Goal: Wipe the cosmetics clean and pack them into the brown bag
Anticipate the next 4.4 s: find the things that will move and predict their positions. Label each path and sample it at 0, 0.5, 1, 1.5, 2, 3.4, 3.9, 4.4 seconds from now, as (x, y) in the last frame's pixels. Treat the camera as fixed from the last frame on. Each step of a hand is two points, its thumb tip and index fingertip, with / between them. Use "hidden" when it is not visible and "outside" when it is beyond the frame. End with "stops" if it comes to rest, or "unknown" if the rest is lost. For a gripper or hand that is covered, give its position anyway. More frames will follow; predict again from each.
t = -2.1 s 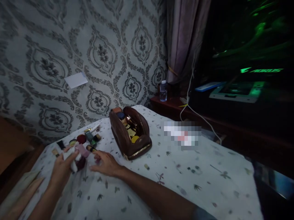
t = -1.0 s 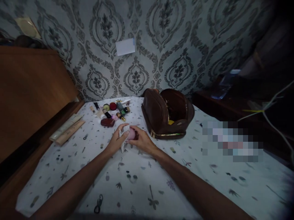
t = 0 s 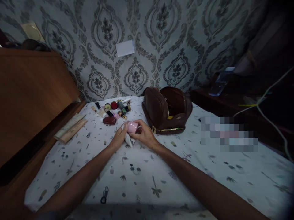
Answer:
white wipe: (127, 138) (130, 136) (121, 137) (120, 137) (128, 130) (135, 139) (136, 142) (139, 141)
pink jar: (133, 128) (135, 129) (129, 139) (128, 131) (137, 126) (169, 91) hidden hidden
left hand: (129, 124)/(131, 123) (131, 128)/(132, 121) (126, 122)/(129, 121) (118, 118)/(133, 125) (132, 127)/(129, 120) (134, 141)/(140, 133) (131, 145)/(141, 136) (134, 145)/(145, 136)
right hand: (130, 133)/(132, 124) (131, 133)/(131, 123) (128, 146)/(123, 133) (127, 139)/(126, 125) (136, 131)/(136, 120) (166, 96)/(167, 92) (163, 99)/(162, 98) (164, 89)/(164, 93)

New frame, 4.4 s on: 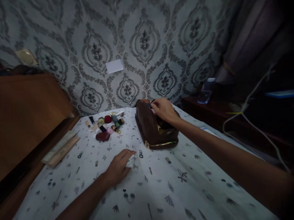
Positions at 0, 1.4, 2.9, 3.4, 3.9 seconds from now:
white wipe: (131, 161) (110, 118) (120, 150) (116, 150) (122, 150)
red and amber round jar: (108, 119) hidden (127, 149) (124, 154) (130, 146)
left hand: (127, 166)/(137, 154) (111, 120)/(110, 116) (123, 143)/(122, 136) (117, 141)/(118, 142) (124, 149)/(122, 138)
right hand: (152, 104)/(152, 108) (127, 144)/(133, 154) (127, 152)/(124, 139) (121, 160)/(118, 147) (124, 152)/(124, 145)

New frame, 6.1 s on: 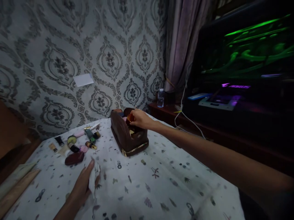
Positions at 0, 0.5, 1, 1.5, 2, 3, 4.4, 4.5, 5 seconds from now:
white wipe: (94, 175) (95, 177) (96, 178) (97, 177) (100, 177) (93, 141) (79, 134) (89, 144) (107, 171)
red and amber round jar: (131, 117) (128, 122) stops
right hand: (130, 122)/(130, 117) (129, 124)/(127, 123) (131, 131)/(133, 134) (145, 149)/(135, 140) (143, 146)/(136, 135) (102, 164)/(100, 162) (106, 167)/(101, 159) (105, 165)/(104, 152) (106, 183)/(101, 167)

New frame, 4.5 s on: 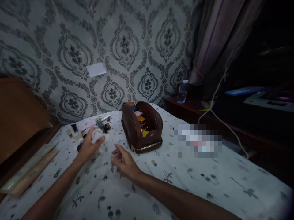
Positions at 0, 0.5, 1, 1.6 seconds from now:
white wipe: (97, 136) (113, 166) (104, 161) hidden
left hand: (104, 135)/(101, 130) (113, 172)/(116, 153) (105, 159)/(107, 149) (116, 185)/(117, 154)
right hand: (112, 159)/(112, 145) (112, 177)/(108, 160) (109, 176)/(108, 164) (107, 182)/(107, 170)

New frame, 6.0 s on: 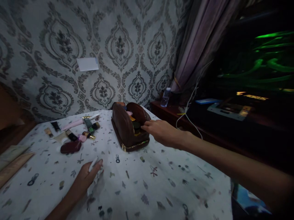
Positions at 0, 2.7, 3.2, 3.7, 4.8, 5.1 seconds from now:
green bottle: (89, 125) (89, 125) (89, 125) (89, 125) (84, 129) (82, 130)

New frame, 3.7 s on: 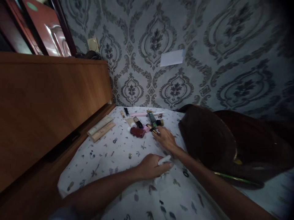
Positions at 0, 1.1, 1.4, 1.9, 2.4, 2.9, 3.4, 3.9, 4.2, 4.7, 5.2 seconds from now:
white wipe: (164, 161) (164, 162) (165, 162) (165, 162) (165, 162) (165, 161) (164, 162) (163, 160) (162, 160) (154, 150) (159, 163)
foundation bottle with black cap: (138, 122) (138, 122) (138, 122) (138, 122) (138, 122) (136, 124) (145, 123) (169, 156) (169, 161) (166, 158) (167, 164)
green bottle: (152, 119) (148, 122) stops
left hand: (173, 164)/(164, 173) (173, 164)/(164, 170) (173, 164)/(165, 171) (172, 164)/(163, 170) (172, 164)/(163, 170) (171, 164)/(162, 171) (171, 165)/(162, 171) (170, 162)/(169, 152) (169, 162)/(164, 156) (161, 149)/(155, 157) (169, 161)/(164, 166)
right hand: (154, 134)/(154, 130) (152, 127)/(152, 120) (158, 119)/(155, 117) (158, 117)/(155, 113) (155, 115)/(153, 116) (133, 127)/(135, 122) (149, 123)/(147, 121) (170, 154)/(166, 151) (174, 161)/(168, 157) (178, 162)/(176, 152) (181, 164)/(175, 154)

